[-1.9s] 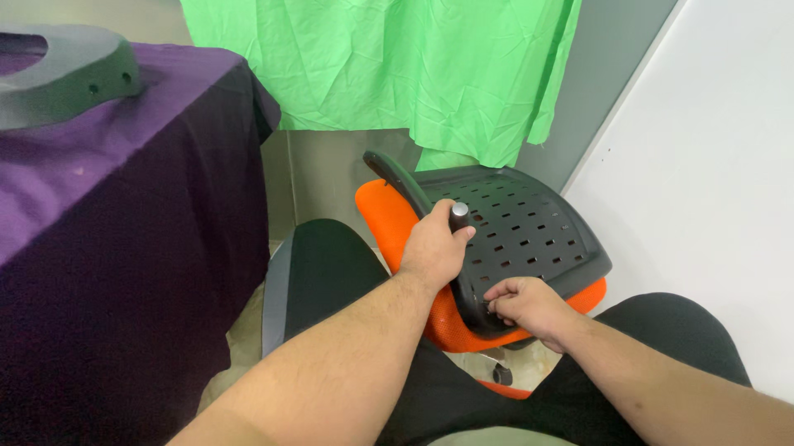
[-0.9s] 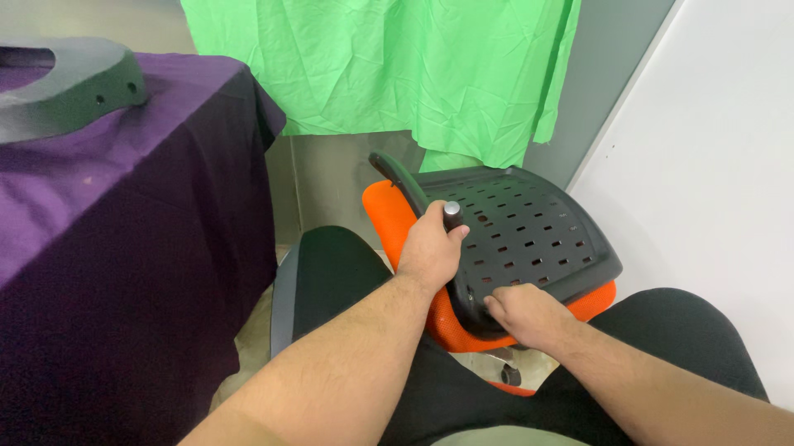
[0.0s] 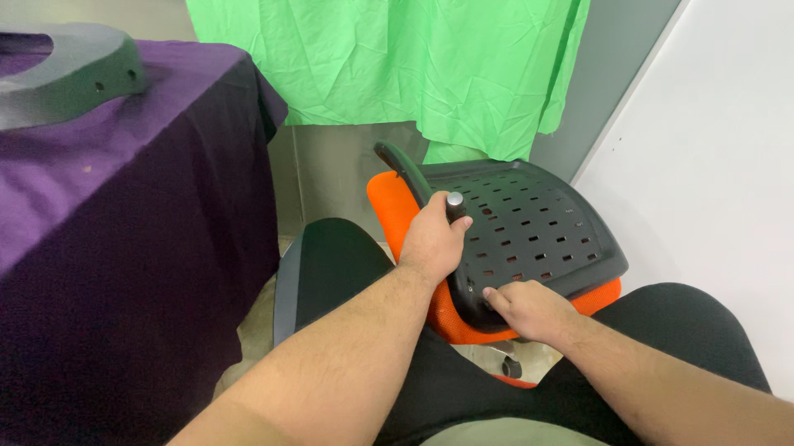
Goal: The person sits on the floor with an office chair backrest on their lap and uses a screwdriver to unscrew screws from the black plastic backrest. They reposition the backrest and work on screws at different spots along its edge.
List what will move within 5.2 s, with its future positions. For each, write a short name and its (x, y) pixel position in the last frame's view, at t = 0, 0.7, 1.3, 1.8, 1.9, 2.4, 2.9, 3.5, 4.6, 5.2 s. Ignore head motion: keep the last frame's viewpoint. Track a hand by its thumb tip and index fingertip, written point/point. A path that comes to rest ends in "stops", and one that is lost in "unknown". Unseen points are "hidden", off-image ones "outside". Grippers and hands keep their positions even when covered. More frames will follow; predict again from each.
red and black screwdriver: (455, 208) (480, 211) (527, 238) (555, 243) (556, 241) (548, 238) (525, 232) (526, 236) stops
black perforated plastic chair backrest: (515, 233) (516, 229) (510, 220) (505, 228) (504, 228) (501, 225) (497, 225) (501, 223) (499, 216) (499, 216)
left hand: (467, 220)/(453, 201) (489, 226)/(481, 196) (524, 235)/(526, 225) (462, 225)/(431, 224) (458, 224)/(427, 223) (451, 216)/(423, 217) (451, 228)/(411, 212) (491, 222)/(485, 196) (530, 254)/(519, 241) (527, 259)/(514, 234)
right hand: (488, 291)/(503, 314) (492, 281)/(502, 286) (520, 252)/(531, 219) (561, 231)/(592, 195) (563, 231)/(595, 194) (555, 229)/(580, 190) (542, 207)/(542, 179) (545, 199)/(538, 179) (558, 200)/(536, 197) (559, 202)/(541, 196)

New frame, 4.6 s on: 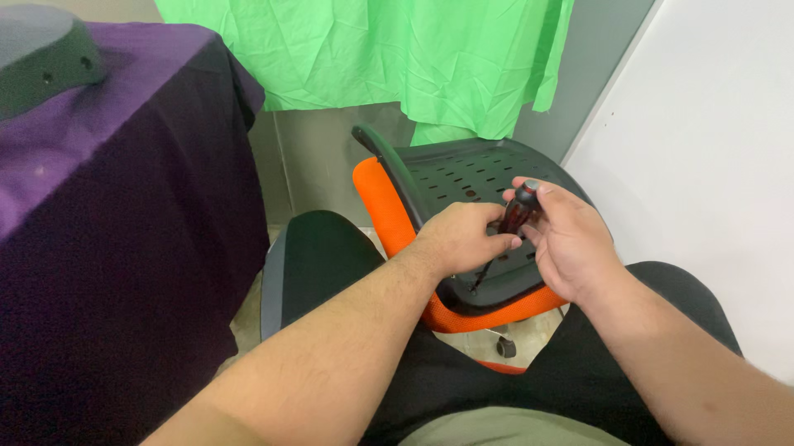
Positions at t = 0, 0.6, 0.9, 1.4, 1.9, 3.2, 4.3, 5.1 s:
right hand: (545, 190)/(522, 187) (545, 191)/(527, 185) (536, 188)/(527, 189) (543, 191)/(528, 190) (548, 198)/(528, 193) (539, 200)/(532, 195) (527, 201)/(523, 192) (527, 200)/(523, 196)

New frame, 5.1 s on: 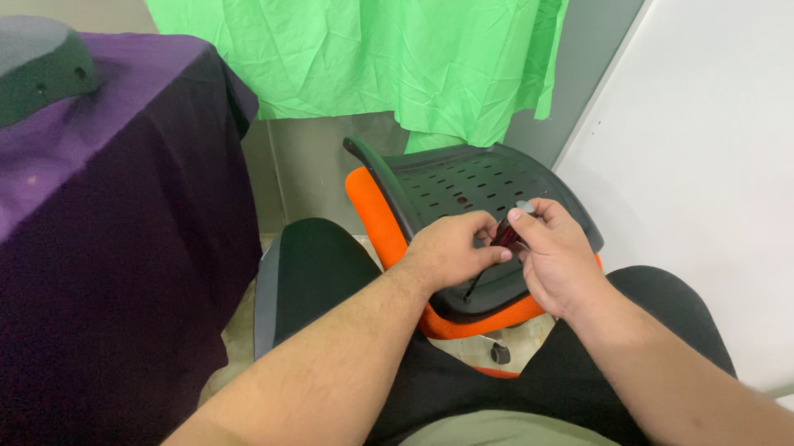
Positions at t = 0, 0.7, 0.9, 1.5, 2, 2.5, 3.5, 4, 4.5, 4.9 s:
left hand: (506, 258)/(490, 237) (503, 252)/(500, 232) (504, 252)/(494, 238) (503, 254)/(494, 237) (506, 266)/(486, 242) (499, 252)/(496, 232) (504, 264)/(485, 238) (505, 259)/(487, 246) (505, 261)/(490, 245) (458, 220)/(466, 207)
right hand: (519, 206)/(515, 201) (523, 213)/(507, 203) (515, 212)/(512, 197) (526, 210)/(512, 197) (507, 210)/(510, 201) (521, 215)/(508, 201) (517, 212)/(509, 206) (515, 216)/(505, 192) (508, 216)/(499, 201) (501, 235)/(505, 218)

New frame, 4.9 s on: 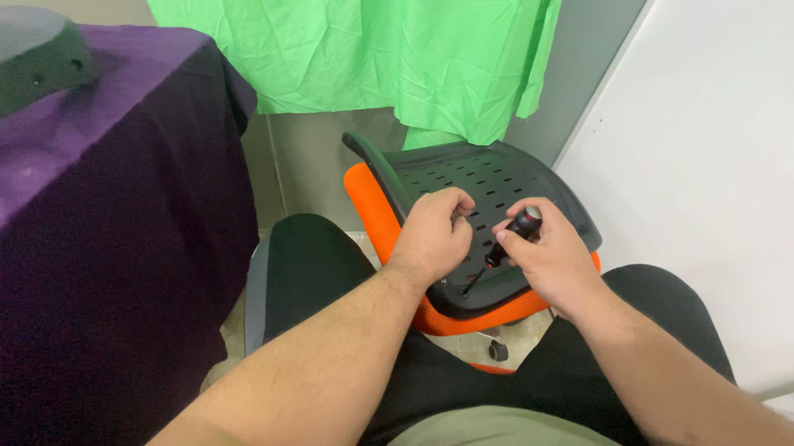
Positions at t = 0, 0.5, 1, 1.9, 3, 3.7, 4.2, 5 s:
red and black screwdriver: (502, 248) (512, 231) (492, 228) (491, 217) (492, 218) (492, 220) (499, 221) (500, 220)
left hand: (460, 218)/(469, 205) (459, 223)/(453, 207) (439, 236)/(421, 234) (444, 232)/(415, 230) (489, 235)/(493, 229) (485, 239)/(488, 237) (488, 237)/(491, 232) (492, 239)/(492, 238)
right hand: (503, 234)/(508, 217) (530, 202)/(540, 188) (499, 207)/(504, 187) (508, 181)/(500, 161) (535, 162)/(511, 157) (531, 175)/(512, 178) (539, 174)/(512, 179) (542, 176)/(515, 179)

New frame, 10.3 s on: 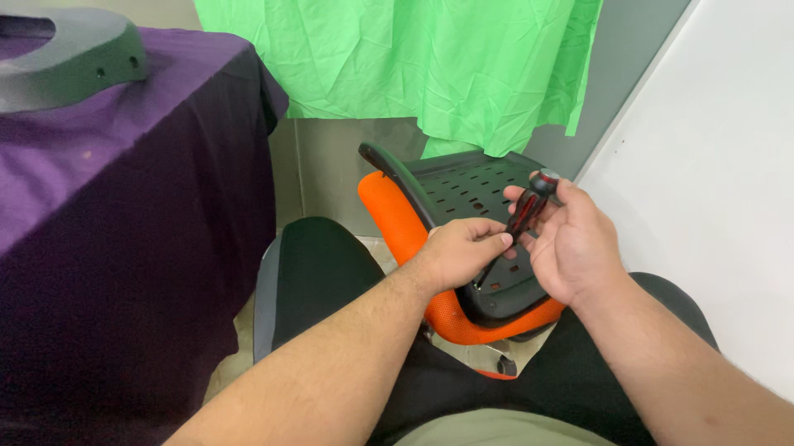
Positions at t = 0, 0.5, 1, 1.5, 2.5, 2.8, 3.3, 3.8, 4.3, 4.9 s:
left hand: (510, 241)/(510, 239) (512, 242)/(512, 241) (511, 241)/(508, 236) (511, 240)/(507, 237) (513, 240)/(508, 238) (514, 247)/(504, 241) (513, 240)/(508, 241) (512, 239)/(509, 235) (473, 288)/(476, 278) (478, 297)/(477, 277)
right hand: (563, 183)/(535, 179) (567, 184)/(537, 182) (563, 182)/(537, 183) (561, 181)/(537, 183) (564, 184)/(535, 183) (568, 180)/(534, 184) (571, 180)/(533, 183) (567, 182)/(536, 182) (569, 179)/(542, 165) (539, 185)/(538, 159)

